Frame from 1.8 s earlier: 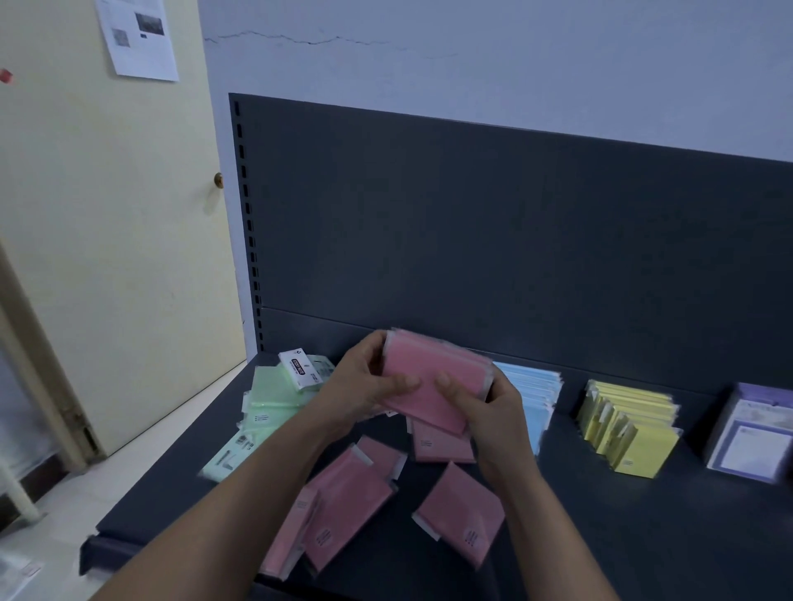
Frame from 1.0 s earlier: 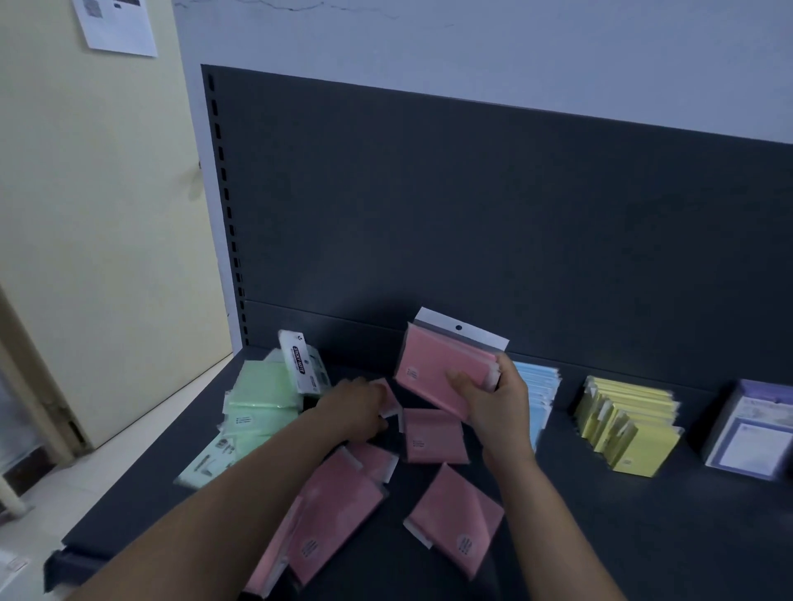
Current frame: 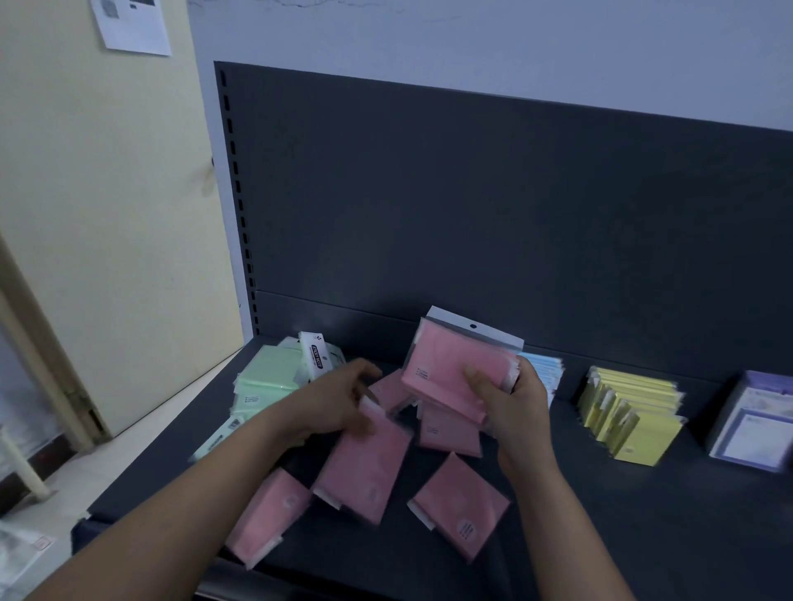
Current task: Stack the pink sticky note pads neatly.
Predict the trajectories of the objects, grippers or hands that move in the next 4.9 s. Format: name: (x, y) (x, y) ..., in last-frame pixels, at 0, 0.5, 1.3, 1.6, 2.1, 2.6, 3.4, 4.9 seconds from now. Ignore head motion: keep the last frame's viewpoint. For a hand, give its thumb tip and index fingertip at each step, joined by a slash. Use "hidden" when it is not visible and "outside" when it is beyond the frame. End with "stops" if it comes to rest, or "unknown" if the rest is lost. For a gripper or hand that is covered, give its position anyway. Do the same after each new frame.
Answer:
stack of large pink sticky note pads: (458, 366) (419, 427) (418, 415) (425, 401) (412, 419) (430, 339) (423, 370) (418, 354)
large pink sticky note pad: (364, 462) (355, 379) (419, 371) (422, 364) (418, 388) (438, 311) hidden hidden
small pink sticky note pad: (392, 390) (392, 390) (392, 390) (392, 390) (392, 390) (405, 385) (388, 426) (389, 428)
left hand: (374, 437)/(385, 386) (383, 350)/(382, 345) (430, 347)/(433, 359) (400, 417)/(389, 367) (389, 429)/(380, 388) (411, 420)/(408, 395) (389, 396)/(392, 393) (391, 365)/(385, 369)
right hand: (464, 369)/(475, 357) (433, 427)/(432, 394) (424, 408)/(434, 387) (431, 397)/(443, 378) (418, 439)/(431, 403) (438, 358)/(455, 345) (433, 389)/(438, 361) (447, 372)/(442, 364)

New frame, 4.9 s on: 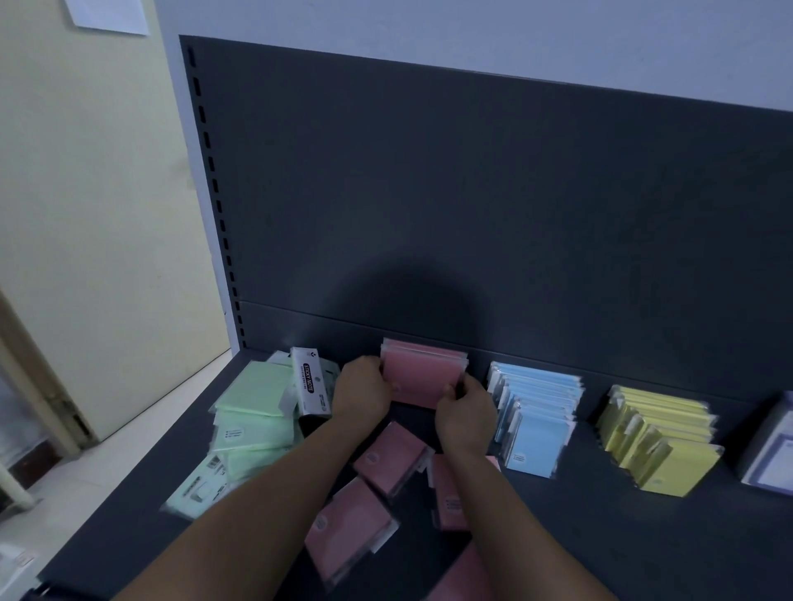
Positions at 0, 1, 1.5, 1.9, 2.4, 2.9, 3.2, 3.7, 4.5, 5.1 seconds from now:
square pink sticky note pad: (451, 494) (451, 494) (451, 494) (451, 494) (451, 494) (465, 524) (463, 509) outside outside outside
medium pink sticky note pad: (463, 579) (463, 579) (463, 579) (463, 579) (463, 579) (463, 579) (463, 579) outside outside (399, 542)
small pink sticky note pad: (392, 457) (392, 457) (392, 457) (392, 457) (392, 457) (408, 457) (404, 458) (389, 496) stops
left hand: (392, 384)/(385, 388) (393, 368)/(380, 368) (388, 374)/(376, 366) (385, 372)/(376, 382) (382, 379)/(371, 364) (406, 503)/(398, 438) (402, 487)/(400, 428) outside/(444, 559) outside/(457, 509) (413, 459)/(407, 469)
right hand: (454, 391)/(448, 381) (446, 398)/(445, 388) (452, 398)/(446, 388) (449, 407)/(444, 393) (455, 422)/(456, 417) (454, 501)/(450, 437) (451, 456)/(452, 443) (463, 523)/(477, 516) (459, 557)/(468, 513) (441, 499)/(442, 464)

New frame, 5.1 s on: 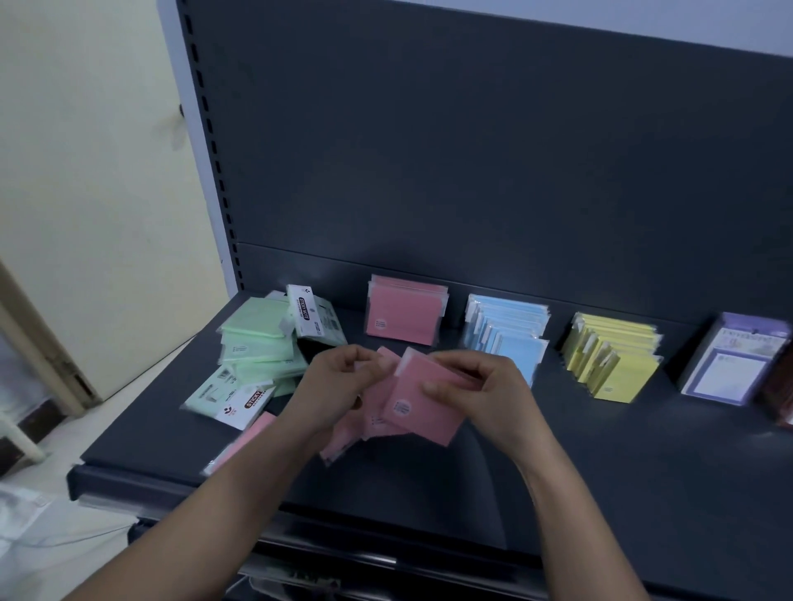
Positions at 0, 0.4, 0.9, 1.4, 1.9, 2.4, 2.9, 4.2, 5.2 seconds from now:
square pink sticky note pad: (428, 397) (402, 382) (357, 390) (394, 357) (423, 339) (422, 320) (403, 319) stops
medium pink sticky note pad: (383, 397) (403, 372) (382, 361) (421, 333) (453, 324) (437, 308) (408, 308) hidden hidden
small pink sticky note pad: (243, 442) (243, 442) (244, 462) (247, 475) (372, 391) (390, 425) (390, 425) (387, 423) (412, 391)
small pink sticky note pad: (344, 436) (344, 436) (344, 436) (344, 436) (344, 436) (344, 436) (344, 436) (333, 437) (398, 418)
small pink sticky note pad: (375, 371) (375, 371) (375, 371) (375, 371) (375, 371) (375, 371) (375, 371) (401, 379) (418, 361)
left hand: (397, 359)/(392, 369) (405, 388)/(396, 373) (276, 434)/(310, 402) (274, 458)/(291, 413) (367, 384)/(361, 374) (397, 346)/(378, 316) (390, 329)/(379, 314) (343, 454)/(347, 394) (413, 404)/(392, 385)
right hand: (420, 386)/(420, 358) (386, 394)/(410, 346) (350, 385)/(374, 374) (390, 347)/(412, 349) (426, 328)/(443, 333) (416, 314)/(430, 310) (425, 321)/(430, 300) (378, 433)/(418, 394) (418, 388)/(440, 396)

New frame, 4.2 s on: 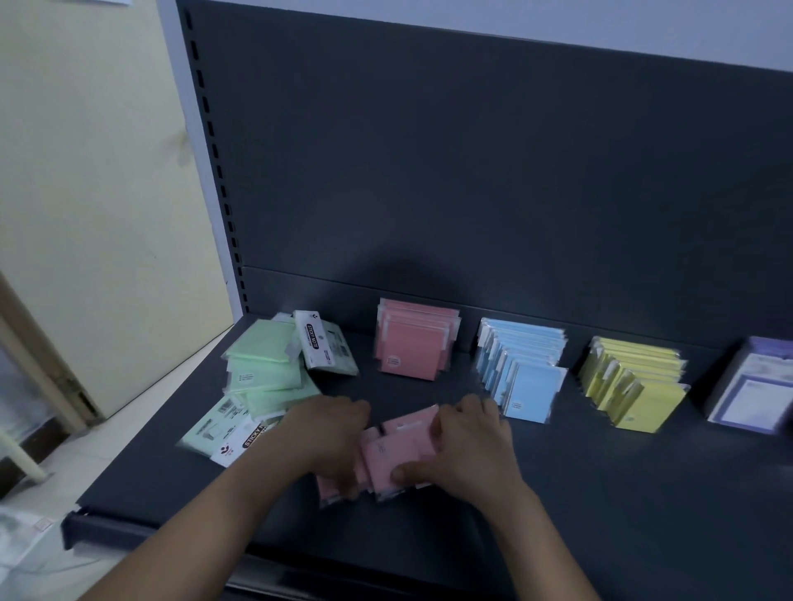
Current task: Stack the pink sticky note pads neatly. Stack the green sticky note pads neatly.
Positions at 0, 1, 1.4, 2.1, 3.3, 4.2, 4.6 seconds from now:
small pink sticky note pad: (399, 459) (425, 424) (424, 438) (423, 438) (398, 400) (412, 360) (412, 365)
small pink sticky note pad: (343, 478) (411, 457) (403, 470) (399, 492) hidden hidden hidden
small pink sticky note pad: (418, 424) (432, 395) hidden hidden hidden hidden hidden
left hand: (353, 495)/(357, 427) (427, 439)/(404, 417) (421, 468)/(407, 428) (413, 467)/(405, 433) (395, 420)/(396, 372) (400, 375)/(395, 337) (397, 375)/(390, 336)
right hand: (390, 472)/(431, 427) (432, 422)/(455, 431) (425, 443)/(435, 432) (426, 473)/(431, 456) (427, 406)/(419, 367) (421, 370)/(424, 365) (423, 369)/(438, 354)

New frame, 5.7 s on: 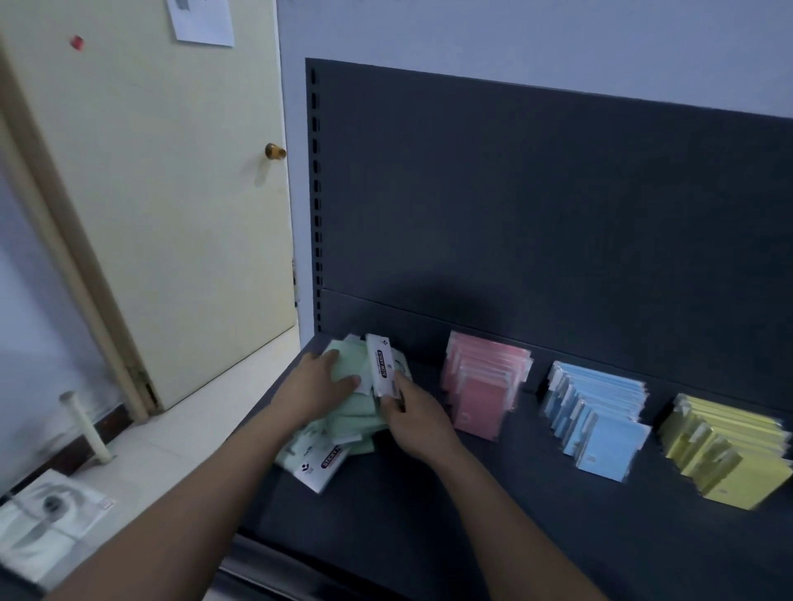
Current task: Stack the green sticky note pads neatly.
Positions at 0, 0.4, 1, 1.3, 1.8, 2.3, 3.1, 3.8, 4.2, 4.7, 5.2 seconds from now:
large green sticky note pad: (348, 364) (354, 385) (356, 396) (345, 346) (365, 329) (368, 341) (415, 343) (384, 354) (386, 351) (395, 354) (392, 341)
green sticky note pad with white header: (385, 366) (394, 383) (394, 392) (403, 341) (379, 368) (380, 319) (428, 324) (398, 336) (403, 329) (412, 332) hidden
green sticky note pad: hidden hidden hidden (376, 401) (376, 401) (376, 401) (364, 374) (370, 359) (375, 356) (385, 358) (382, 347)
large green sticky note pad: (354, 425) (354, 425) (354, 425) (354, 425) (354, 425) (354, 425) (354, 425) (354, 425) (334, 452) (337, 406) (323, 356)
square green sticky note pad: (351, 404) (351, 404) (351, 404) (351, 404) (351, 404) (351, 404) (351, 404) (351, 404) (359, 437) (402, 442) (402, 442)
left hand: (357, 375)/(335, 352) (362, 409)/(352, 363) (350, 391)/(355, 358) (328, 335)/(337, 320) (348, 356)/(349, 346) (364, 336)/(357, 306) (360, 372)/(361, 370) (378, 354)/(372, 365) (375, 412)/(365, 391) (351, 364)/(363, 362) (360, 321)/(366, 313)
right hand: (384, 394)/(386, 376) (371, 408)/(389, 389) (374, 408)/(388, 420) (425, 332)/(420, 342) (424, 322)/(401, 339) (389, 349)/(398, 329) (424, 345)/(437, 330) (394, 373)/(392, 352) (401, 363)/(400, 354) (404, 364)/(411, 354) (396, 342)/(397, 331)

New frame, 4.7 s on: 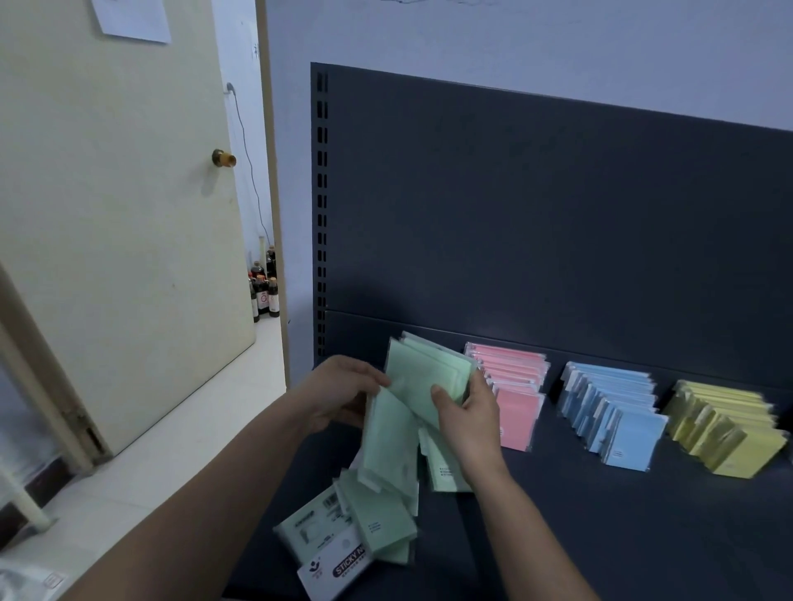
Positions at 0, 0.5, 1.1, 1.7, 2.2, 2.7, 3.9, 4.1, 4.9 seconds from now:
large green sticky note pad: (428, 375) (428, 364) (412, 369) (413, 383) (428, 387) (422, 386) (385, 370) (393, 362) (400, 356)
large green sticky note pad: (389, 444) (371, 392) (386, 398) (410, 397) (426, 401) (421, 399) (383, 374) (391, 366) (399, 360)
green sticky note pad with barcode label: (322, 543) (322, 543) (322, 543) (322, 543) (346, 520) (332, 441) (337, 464) stops
narrow green sticky note pad: (378, 511) (378, 511) (378, 511) (379, 502) (392, 461) stops
left hand: (377, 391)/(390, 387) (385, 344)/(392, 335) (372, 392)/(367, 376) (383, 500)/(381, 458) (372, 511)/(373, 433) (348, 416)/(349, 401) (359, 386)/(356, 342) (358, 373)/(363, 339) (372, 356)/(364, 358)
right hand: (434, 385)/(438, 372) (426, 363)/(425, 351) (400, 401)/(415, 367) (405, 391)/(422, 370) (421, 395)/(439, 370) (412, 393)/(432, 367) (409, 388)/(404, 356) (413, 375)/(413, 357) (422, 364)/(432, 377)

